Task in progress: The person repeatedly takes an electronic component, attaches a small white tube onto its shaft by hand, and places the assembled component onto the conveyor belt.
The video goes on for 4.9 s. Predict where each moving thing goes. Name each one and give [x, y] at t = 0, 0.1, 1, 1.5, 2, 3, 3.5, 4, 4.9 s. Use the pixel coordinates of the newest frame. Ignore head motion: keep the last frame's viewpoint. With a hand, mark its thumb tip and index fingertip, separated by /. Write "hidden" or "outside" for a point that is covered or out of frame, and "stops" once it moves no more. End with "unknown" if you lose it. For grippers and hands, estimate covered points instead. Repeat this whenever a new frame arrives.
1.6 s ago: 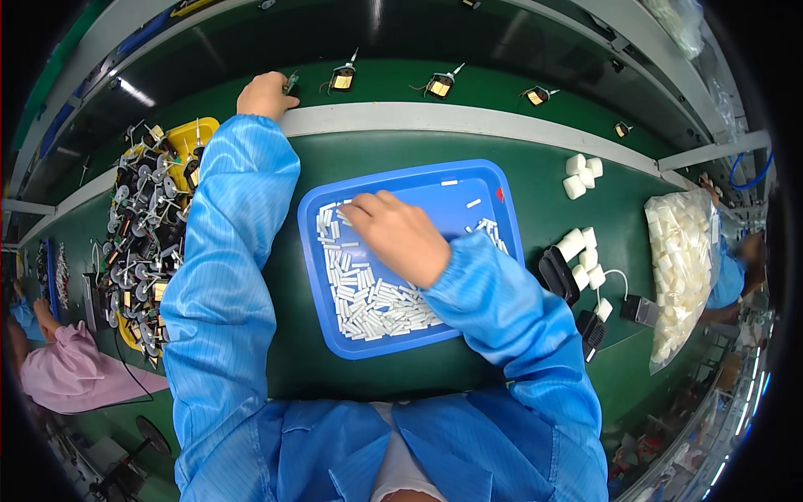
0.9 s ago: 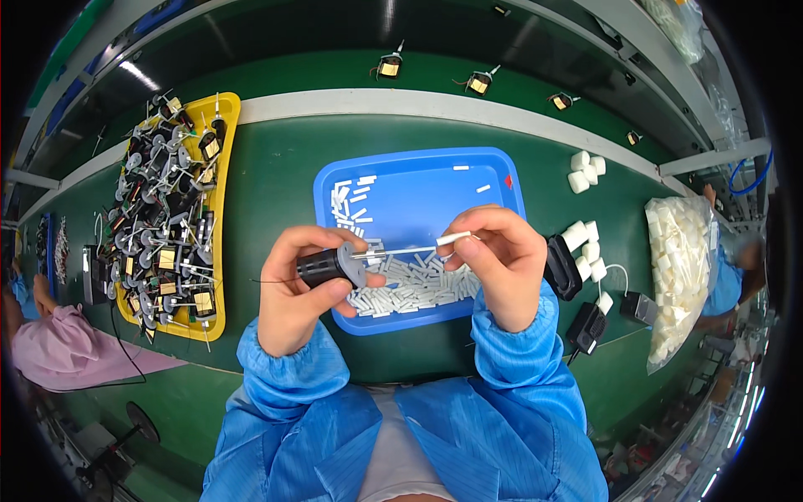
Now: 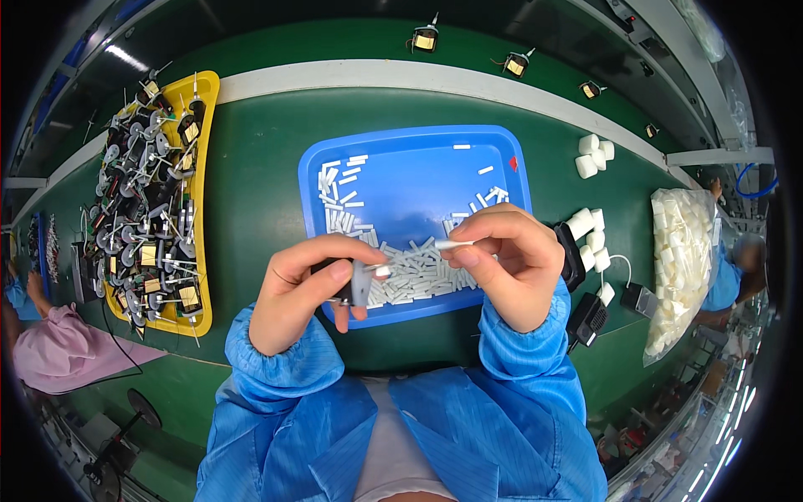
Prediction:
black motor component with shaft: [348, 281] [345, 274] [343, 290] [358, 268] [421, 148] [399, 319] [78, 317] [77, 269] hidden
small white tube: [453, 245] [445, 251] [411, 284] [416, 265] [480, 193] [468, 254] [123, 251] [73, 251] hidden
left hand: [346, 278]/[365, 242] [365, 293]/[378, 249] [385, 295]/[383, 275] [393, 273]/[394, 249] [430, 223]/[437, 144] [427, 301]/[421, 250] [156, 255]/[93, 222] [78, 258]/[61, 271] [168, 63]/[178, 32]
right hand: [455, 251]/[456, 230] [451, 254]/[450, 233] [416, 291]/[425, 274] [418, 267]/[429, 257] [462, 232]/[482, 175] [444, 270]/[447, 245] [472, 234]/[476, 172] [453, 229]/[445, 215] [421, 242]/[409, 234]

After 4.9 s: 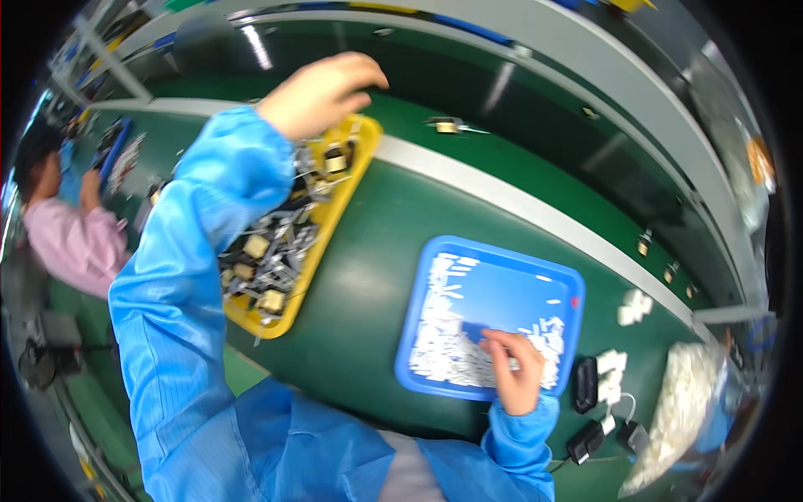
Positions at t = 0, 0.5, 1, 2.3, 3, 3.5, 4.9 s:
black motor component with shaft: [445, 125] [472, 130] [450, 316] [547, 332] [533, 170] stops
black motor component with shaft: hidden [378, 103] [378, 103] [378, 103] [433, 91] [507, 229] [515, 326]
small white tube: hidden hidden hidden [541, 331] [546, 163] stops
small white tube: hidden hidden hidden hidden hidden [498, 297] [512, 346]
left hand: [362, 98]/[383, 78] [485, 147]/[472, 132] [462, 334]/[464, 294] [512, 347]/[526, 323] [437, 112]/[430, 103] [486, 230]/[470, 201] [452, 337]/[485, 325]
right hand: [496, 345]/[490, 336] [503, 355]/[501, 346] [475, 281]/[474, 271] [523, 334]/[532, 330] [527, 320]/[524, 312] [497, 306]/[493, 291] [530, 344]/[535, 331]

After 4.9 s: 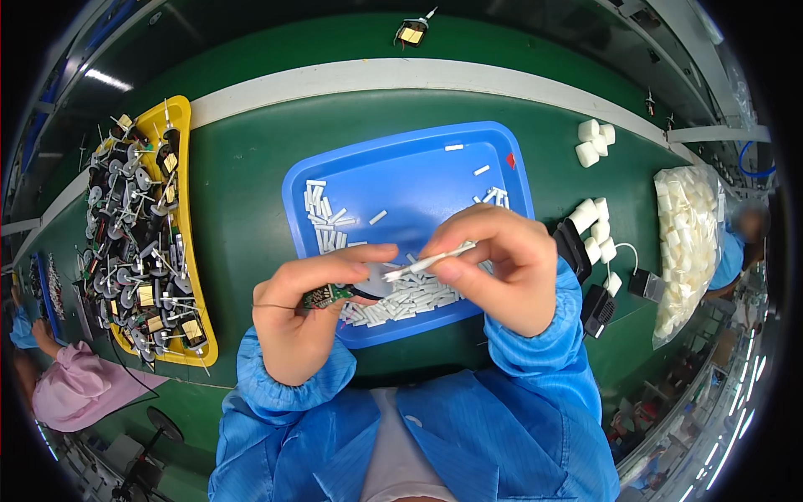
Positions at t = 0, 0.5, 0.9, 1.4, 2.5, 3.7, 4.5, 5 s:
black motor component with shaft: [354, 287] [386, 237] [276, 41] [362, 32] stops
black motor component with shaft: hidden hidden hidden [136, 189] [372, 359] [392, 40] stops
black motor component with shaft: hidden hidden hidden hidden hidden hidden [247, 183] [334, 293]
small white tube: [427, 262] [446, 218] [304, 34] [396, 27] stops
small white tube: hidden hidden hidden [380, 235] [463, 301] [421, 29] stops
left hand: [336, 292]/[357, 268] [361, 247]/[394, 217] [271, 37]/[262, 37] [168, 206]/[157, 172] [340, 304]/[395, 291] [265, 37]/[266, 17] [257, 188]/[272, 168] [377, 310]/[386, 272]
right hand: [436, 264]/[434, 244] [433, 226]/[440, 178] [461, 216]/[459, 193] [402, 232]/[386, 222] [470, 283]/[466, 263] [458, 227]/[450, 217] [373, 220]/[355, 208] [456, 273]/[450, 250]

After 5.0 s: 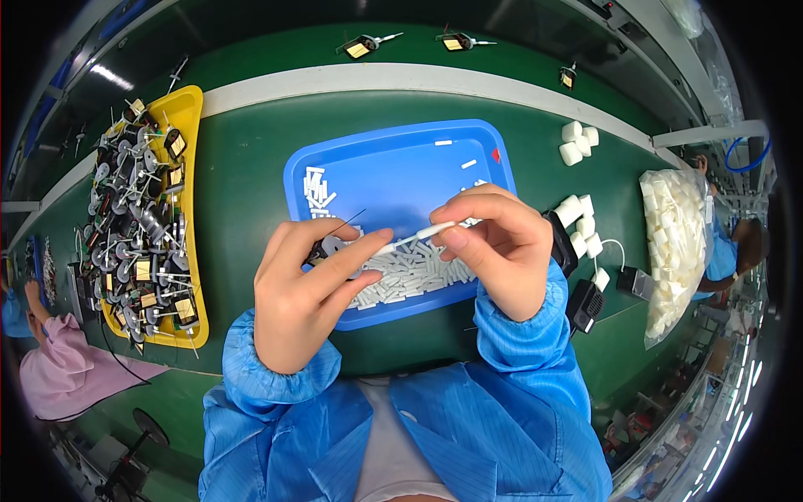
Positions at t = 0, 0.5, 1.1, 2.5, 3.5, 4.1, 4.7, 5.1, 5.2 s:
black motor component with shaft: [329, 252] [350, 260] [313, 49] [463, 41] stops
black motor component with shaft: [178, 68] [178, 68] [178, 68] [320, 279] [345, 250] [348, 212] [304, 44] [322, 31] [322, 31]
small white tube: [434, 230] [392, 243] [333, 43] [488, 37] stops
small white tube: hidden [424, 232] [438, 206] [431, 238] [406, 255] [419, 234] [346, 109] [298, 37] [298, 37]
left hand: [368, 280]/[377, 237] [369, 268]/[362, 223] [328, 53]/[316, 43] [320, 293]/[303, 262] [368, 280]/[342, 260] [374, 249]/[351, 224] [307, 54]/[324, 36] [185, 115]/[194, 88] [170, 145]/[182, 123]
right hand: [443, 236]/[436, 213] [426, 237]/[420, 219] [440, 210]/[436, 196] [440, 245]/[436, 226] [410, 242]/[416, 232] [403, 225]/[406, 215] [449, 194]/[432, 186] [449, 201]/[438, 197] [441, 206]/[431, 200]

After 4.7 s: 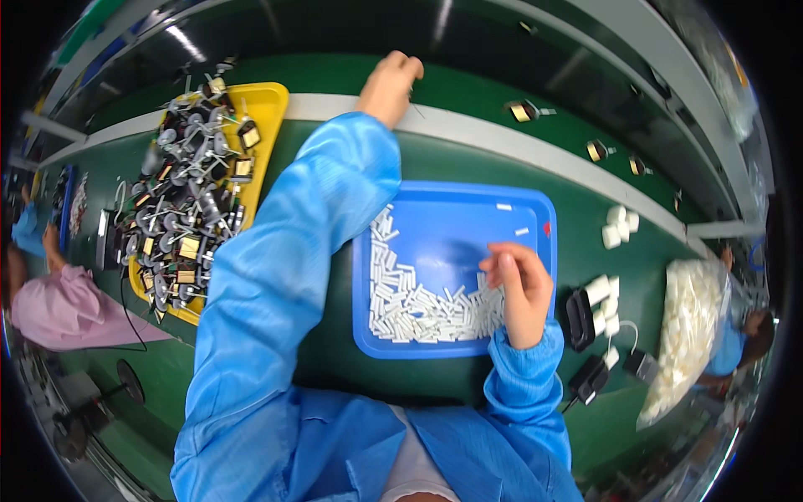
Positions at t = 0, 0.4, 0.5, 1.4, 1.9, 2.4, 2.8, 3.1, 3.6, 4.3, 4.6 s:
black motor component with shaft: [408, 83] [602, 160] stops
black motor component with shaft: [248, 134] [247, 125] [247, 123] [242, 93] [424, 324] [424, 309] [439, 315] [449, 236] [456, 116] [527, 122] [527, 122]
black motor component with shaft: hidden hidden hidden hidden [363, 66] [363, 66] [363, 66] [363, 66] [363, 66] [398, 57] [494, 99]
black motor component with shaft: hidden hidden hidden hidden hidden [297, 74] [297, 74] [297, 74] [297, 74] [297, 74] [268, 55]
small white tube: [430, 155] [398, 71] stops
small white tube: hidden hidden hidden [445, 292] [560, 301] [538, 276] [495, 297] [490, 298] [469, 113] [459, 71] [459, 71]
left hand: [397, 86]/[417, 74] [265, 108]/[279, 84] [243, 131]/[258, 113] [272, 82]/[259, 79] [446, 349]/[443, 304] [439, 330]/[440, 293] [455, 335]/[453, 284] [467, 329]/[473, 277] [459, 126]/[448, 108] [383, 57]/[368, 42] [269, 62]/[258, 64]
right hand: [506, 257]/[492, 246] [502, 263]/[493, 256] [495, 266]/[487, 258] [443, 280]/[441, 267] [514, 304]/[519, 276] [512, 296]/[515, 274] [472, 305]/[477, 292] [467, 302]/[474, 294] [519, 245]/[532, 219] [460, 263]/[459, 257] [466, 285]/[463, 278]

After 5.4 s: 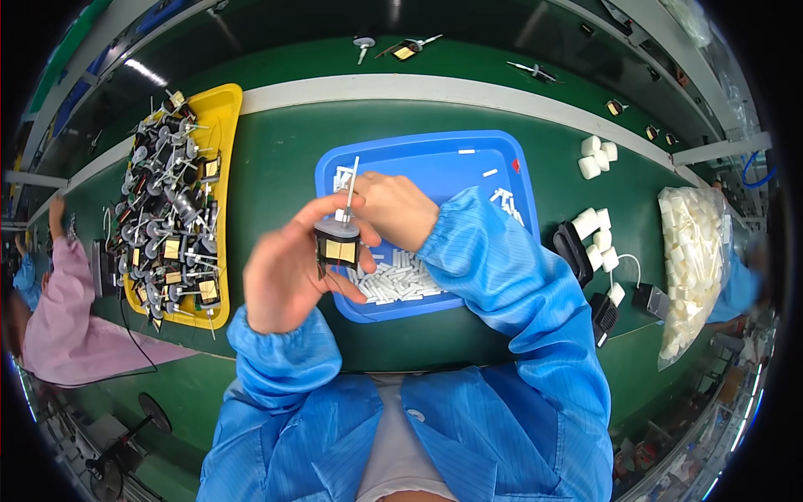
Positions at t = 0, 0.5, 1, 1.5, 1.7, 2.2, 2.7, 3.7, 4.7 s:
black motor component with shaft: [336, 243] [350, 256] [353, 245] [381, 236] [390, 202] [325, 47] [360, 42] [360, 42] hidden
black motor component with shaft: hidden hidden hidden hidden hidden hidden [173, 128] [309, 295] [356, 267]
small white tube: hidden [424, 210] [430, 206] [414, 220] [425, 201] [351, 61] [381, 52] [381, 52] hidden
small white tube: hidden hidden hidden hidden hidden hidden hidden [348, 168] [427, 213]
left hand: [290, 218]/[355, 200] [373, 268]/[371, 241] [372, 256]/[370, 231] [397, 250]/[394, 219] [405, 226]/[403, 194] [355, 72]/[359, 51] [199, 159]/[199, 136] [284, 264]/[339, 237] [376, 272]/[370, 237]
right hand: [363, 212]/[345, 200] [440, 217]/[431, 194] [445, 217]/[436, 196] [411, 231]/[417, 222] [415, 219]/[421, 200] [458, 203]/[452, 198] [431, 226]/[424, 217] [368, 189]/[358, 181] [431, 218]/[425, 195]

